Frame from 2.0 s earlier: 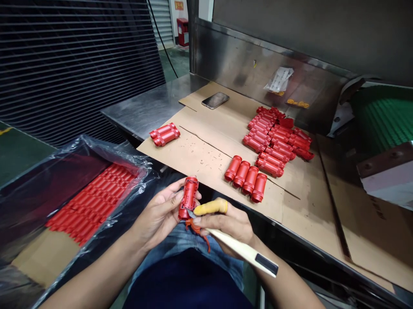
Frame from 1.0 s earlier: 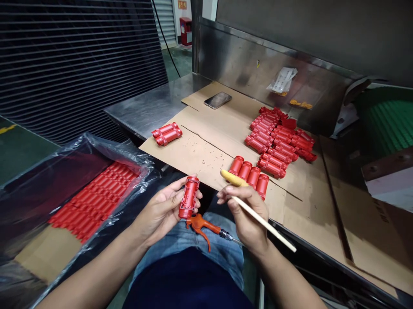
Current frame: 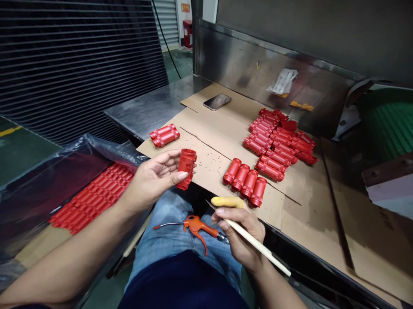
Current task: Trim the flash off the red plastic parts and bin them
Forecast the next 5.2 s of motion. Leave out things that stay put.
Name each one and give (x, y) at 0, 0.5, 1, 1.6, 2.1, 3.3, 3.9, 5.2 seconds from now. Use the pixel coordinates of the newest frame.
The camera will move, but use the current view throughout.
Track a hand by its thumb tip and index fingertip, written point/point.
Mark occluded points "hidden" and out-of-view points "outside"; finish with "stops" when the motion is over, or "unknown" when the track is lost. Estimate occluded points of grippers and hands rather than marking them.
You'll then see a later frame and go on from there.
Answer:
cream utility knife: (250, 239) (250, 235) (251, 241) (272, 263) (243, 213) (237, 217) (238, 218) (303, 244)
red plastic tube part: (186, 169) (179, 165) (175, 147) (171, 142) (171, 142) (171, 142) (171, 142) (175, 148)
red plastic tube part: (232, 172) (232, 172) (232, 172) (233, 171) (183, 201) (185, 210) (185, 212) (168, 135)
left hand: (190, 173)/(185, 151) (180, 162)/(176, 157) (182, 151)/(179, 142) (228, 185)/(245, 160) (165, 194)/(197, 196) (170, 204)/(197, 204) (169, 207)/(192, 207) (180, 150)/(174, 126)
right hand: (220, 220)/(217, 212) (218, 215)/(217, 207) (220, 219)/(218, 213) (235, 236)/(233, 233) (210, 209)/(207, 205) (201, 211)/(201, 214) (203, 213)/(203, 215) (251, 218)/(247, 212)

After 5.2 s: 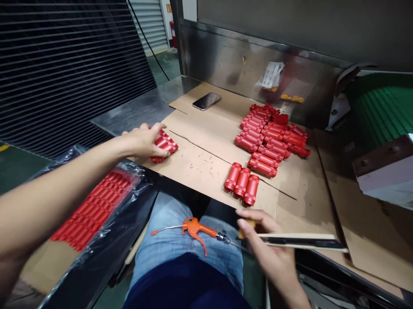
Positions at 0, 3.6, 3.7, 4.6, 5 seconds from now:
cream utility knife: (294, 241) hidden hidden (295, 229) (273, 201)
small bunch of red plastic parts: (159, 143) (59, 252) (62, 252) hidden hidden
left hand: (170, 154)/(163, 130) (63, 257)/(44, 237) (62, 256)/(49, 237) (170, 188)/(178, 169) (245, 169)/(239, 165)

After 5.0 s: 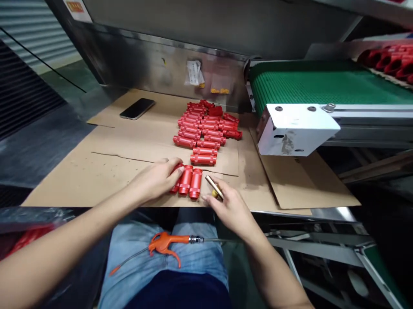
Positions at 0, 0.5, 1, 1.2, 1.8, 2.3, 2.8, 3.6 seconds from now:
cream utility knife: (215, 187) (214, 171) (222, 171) (224, 170) (224, 180) stops
bunch of three red plastic parts: (186, 180) (193, 181) (169, 171) (120, 190) (46, 260) (38, 262) (36, 262) (28, 269)
left hand: (184, 167)/(184, 164) (207, 184)/(187, 158) (180, 182)/(174, 166) (119, 179)/(143, 172) (9, 264)/(74, 226) (6, 266)/(68, 228) (4, 267)/(65, 230) outside/(60, 235)
right hand: (205, 195)/(206, 177) (206, 179)/(207, 171) (211, 179)/(213, 173) (212, 177)/(215, 172) (206, 178)/(215, 174) stops

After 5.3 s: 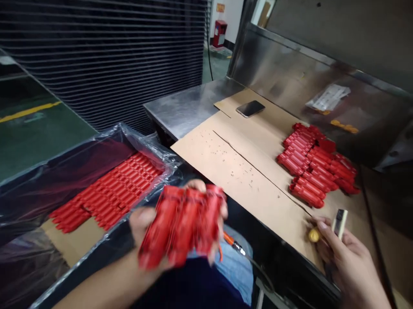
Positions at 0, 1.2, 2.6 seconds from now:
cream utility knife: (336, 235) (275, 257) (291, 273)
right hand: (318, 225)/(316, 221) (240, 245)/(240, 239) (250, 254)/(251, 250)

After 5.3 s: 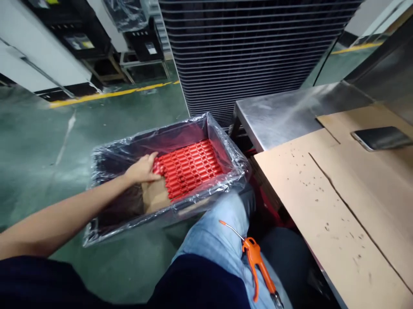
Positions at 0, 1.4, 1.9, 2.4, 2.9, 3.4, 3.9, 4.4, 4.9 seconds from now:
red plastic tube part: hidden hidden outside outside outside (301, 288) (299, 287) (302, 290) (303, 302)

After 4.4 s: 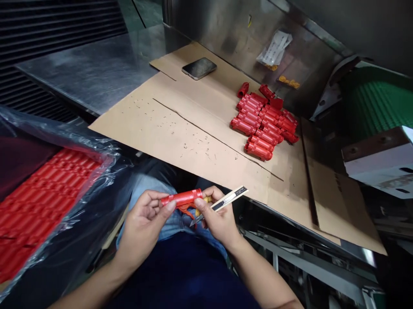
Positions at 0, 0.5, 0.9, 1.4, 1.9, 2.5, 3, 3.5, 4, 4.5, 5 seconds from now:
cream utility knife: (221, 204) (228, 210) (229, 223) (220, 205) (213, 210) (210, 208) (212, 207) (214, 208) (224, 212) (233, 215) (225, 200)
red plastic tube part: (181, 199) (182, 206) (179, 206) (182, 203) (180, 205) (175, 204) (171, 207) (172, 206) (172, 198) (172, 206) (171, 213)
left hand: (173, 201)/(169, 198) (178, 201)/(169, 203) (183, 200)/(189, 195) (178, 203)/(185, 191) (177, 206)/(185, 193) (183, 208)/(186, 191) (187, 210)/(187, 191) (187, 211)/(188, 192) (167, 194)/(166, 177) (165, 195)/(175, 174) (166, 194)/(184, 191)
right hand: (195, 198)/(200, 202) (199, 202)/(198, 210) (199, 210)/(193, 208) (188, 209)/(193, 215) (184, 211)/(186, 217) (187, 204)/(188, 215) (187, 202)/(191, 203) (186, 210)/(190, 204) (190, 213)/(189, 215) (199, 205)/(197, 210) (194, 199)/(194, 203)

